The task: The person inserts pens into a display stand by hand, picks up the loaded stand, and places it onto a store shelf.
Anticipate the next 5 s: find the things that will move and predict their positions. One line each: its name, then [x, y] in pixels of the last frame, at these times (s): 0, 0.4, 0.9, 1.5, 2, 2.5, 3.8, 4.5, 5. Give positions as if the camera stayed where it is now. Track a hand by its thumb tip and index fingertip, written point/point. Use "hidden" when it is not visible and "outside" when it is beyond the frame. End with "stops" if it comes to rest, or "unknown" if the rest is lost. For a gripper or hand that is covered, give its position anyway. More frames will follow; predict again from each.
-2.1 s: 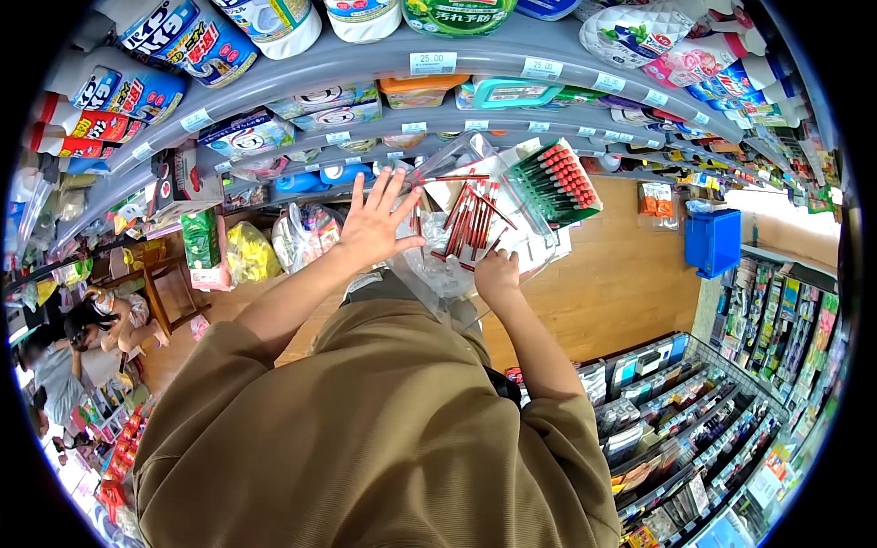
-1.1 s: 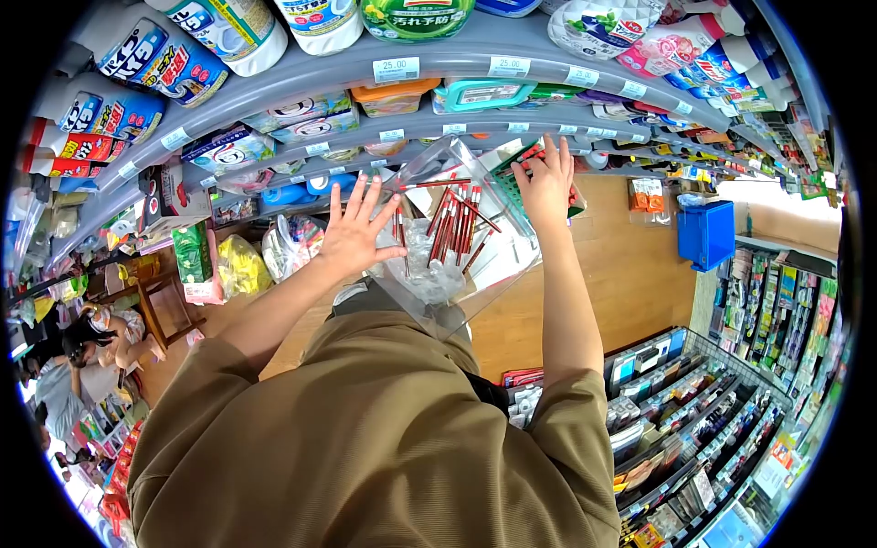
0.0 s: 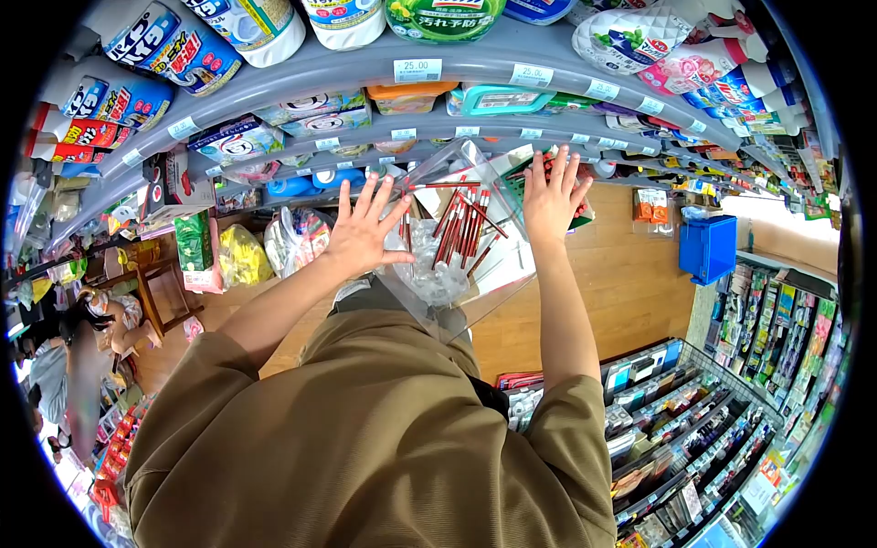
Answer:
red pen: [452, 185] [452, 185] [452, 185] [452, 185] [434, 184] [453, 188] [539, 175] [534, 177] hidden
right hand: [529, 170]/[538, 151] [519, 174]/[542, 154] [511, 180]/[542, 153] [473, 208]/[471, 190] [423, 193]/[424, 183] [434, 202]/[437, 197] [540, 181]/[547, 174] [527, 197]/[540, 178] [483, 216]/[488, 194]

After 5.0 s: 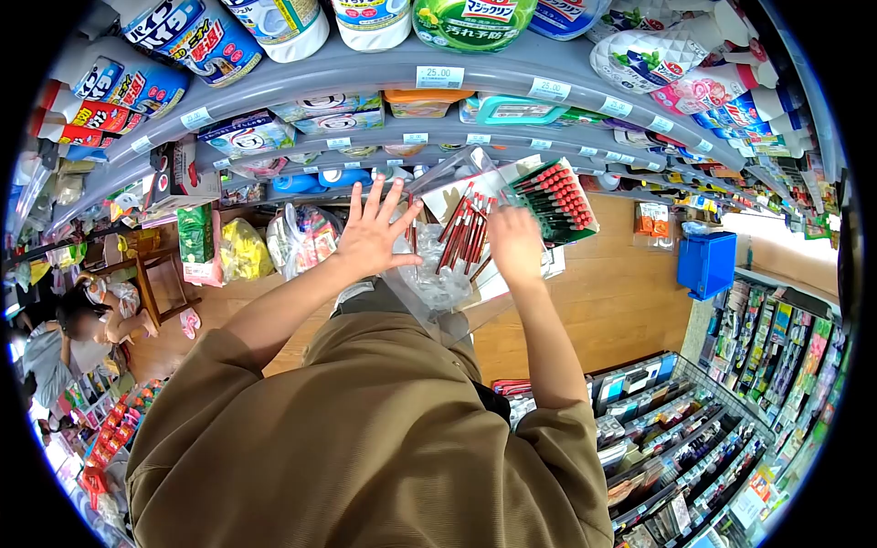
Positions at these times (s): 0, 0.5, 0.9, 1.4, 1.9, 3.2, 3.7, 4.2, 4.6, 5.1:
red pen: [484, 216] [486, 223] [492, 218] [574, 216] [554, 201] [541, 194] hidden hidden hidden hidden
red pen: hidden hidden hidden [489, 232] [489, 232] [489, 232] [489, 232] [489, 229] [482, 226] [558, 203]
right hand: [491, 223]/[497, 202] [464, 212]/[469, 201] [475, 216]/[482, 208] [583, 208]/[591, 203] [557, 193]/[563, 193] [524, 209]/[555, 192] [500, 228]/[502, 219] [493, 210]/[494, 219] [490, 208]/[495, 212] [576, 215]/[583, 211]

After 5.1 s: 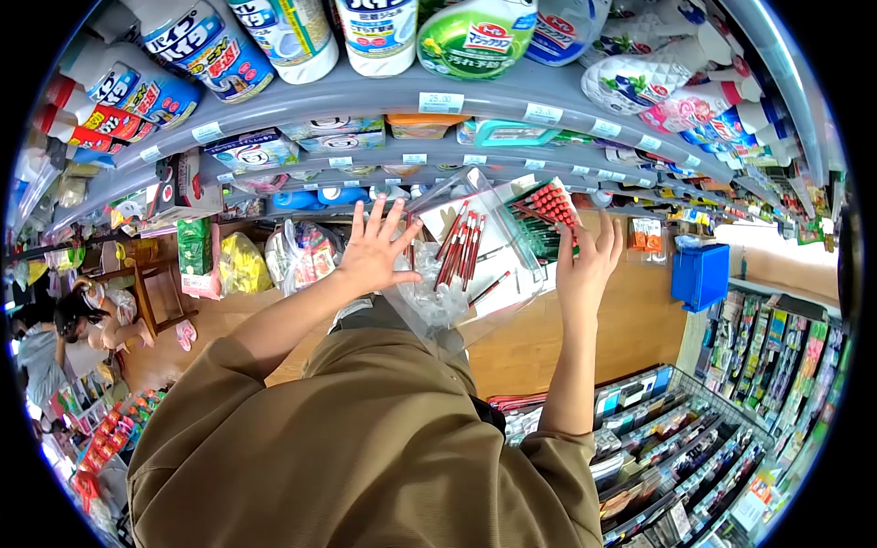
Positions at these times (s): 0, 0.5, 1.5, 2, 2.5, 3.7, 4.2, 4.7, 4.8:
right hand: [567, 232]/[575, 228] [554, 221]/[560, 222] [549, 219]/[554, 219] [549, 230]/[554, 230] [545, 220]/[550, 216] [503, 278]/[503, 279] [498, 276]/[500, 276] [501, 261]/[505, 264] [496, 255]/[500, 259]

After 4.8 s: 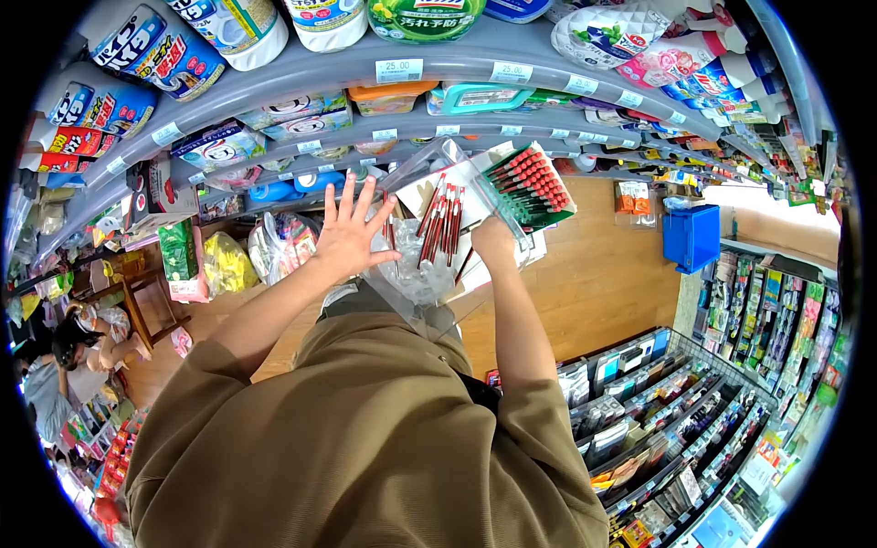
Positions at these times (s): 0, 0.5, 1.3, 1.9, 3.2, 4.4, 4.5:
red pen: [469, 256] [550, 194] [539, 192] [526, 191] [522, 191] hidden hidden
right hand: [479, 227]/[484, 230] [561, 184]/[568, 189] [539, 185]/[546, 190] [528, 192]/[535, 198] [529, 231]/[538, 185] [485, 219]/[523, 179] [462, 223]/[481, 186]

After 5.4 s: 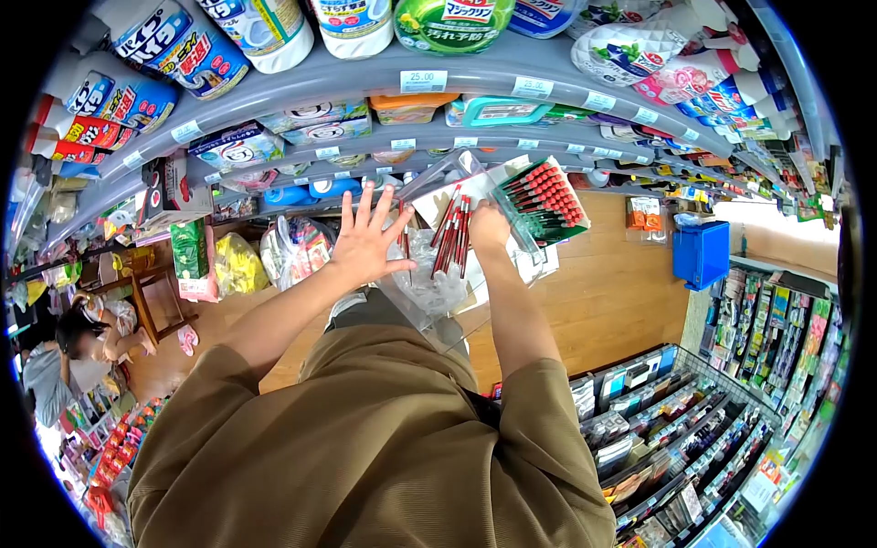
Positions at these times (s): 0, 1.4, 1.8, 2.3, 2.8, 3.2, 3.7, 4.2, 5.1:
red pen: [476, 227] [552, 223] [547, 218] [548, 215] [545, 213] hidden hidden hidden hidden
red pen: hidden [469, 245] [469, 245] [469, 245] [469, 245] [469, 245] [466, 245] [473, 267] [533, 190]
right hand: [480, 211]/[482, 210] [560, 223]/[569, 223] [556, 214]/[564, 216] [552, 216]/[563, 213] [531, 225]/[553, 210] [541, 212]/[561, 200] [473, 217]/[473, 215] [482, 239]/[489, 233] [524, 181]/[534, 185]

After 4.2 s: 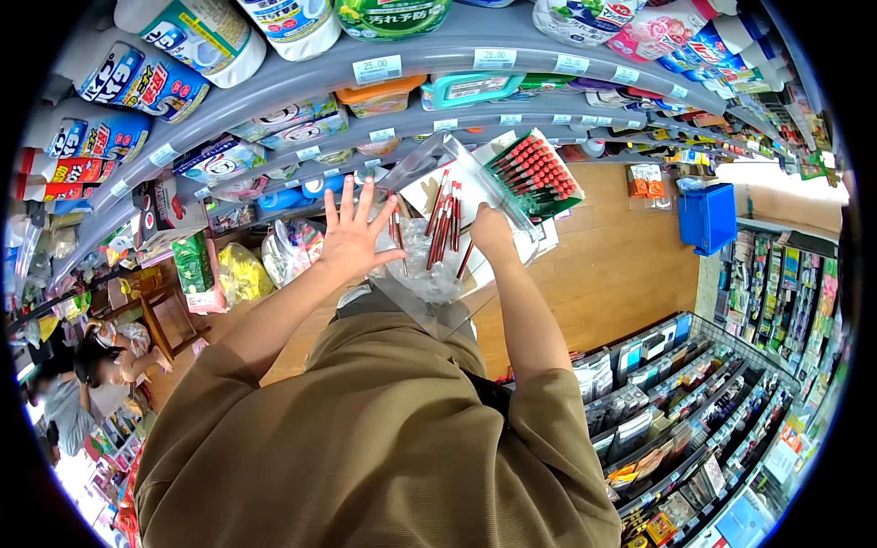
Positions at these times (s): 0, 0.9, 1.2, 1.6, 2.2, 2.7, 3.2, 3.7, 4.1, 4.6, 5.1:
red pen: [469, 251] [516, 166] [516, 162] [511, 163] [516, 161] hidden hidden hidden hidden hidden hidden
red pen: hidden [458, 220] [458, 220] [458, 220] [458, 220] [458, 220] [458, 220] [455, 223] [465, 222] [522, 172] [516, 167]
right hand: [475, 221]/[482, 214] [507, 157]/[518, 160] [510, 154]/[521, 157] [503, 161]/[514, 163] [496, 164]/[512, 169] [469, 188]/[513, 157] [466, 178]/[512, 146] [459, 202]/[463, 192] [471, 202]/[482, 201] [531, 169]/[541, 167] [516, 168]/[525, 168]

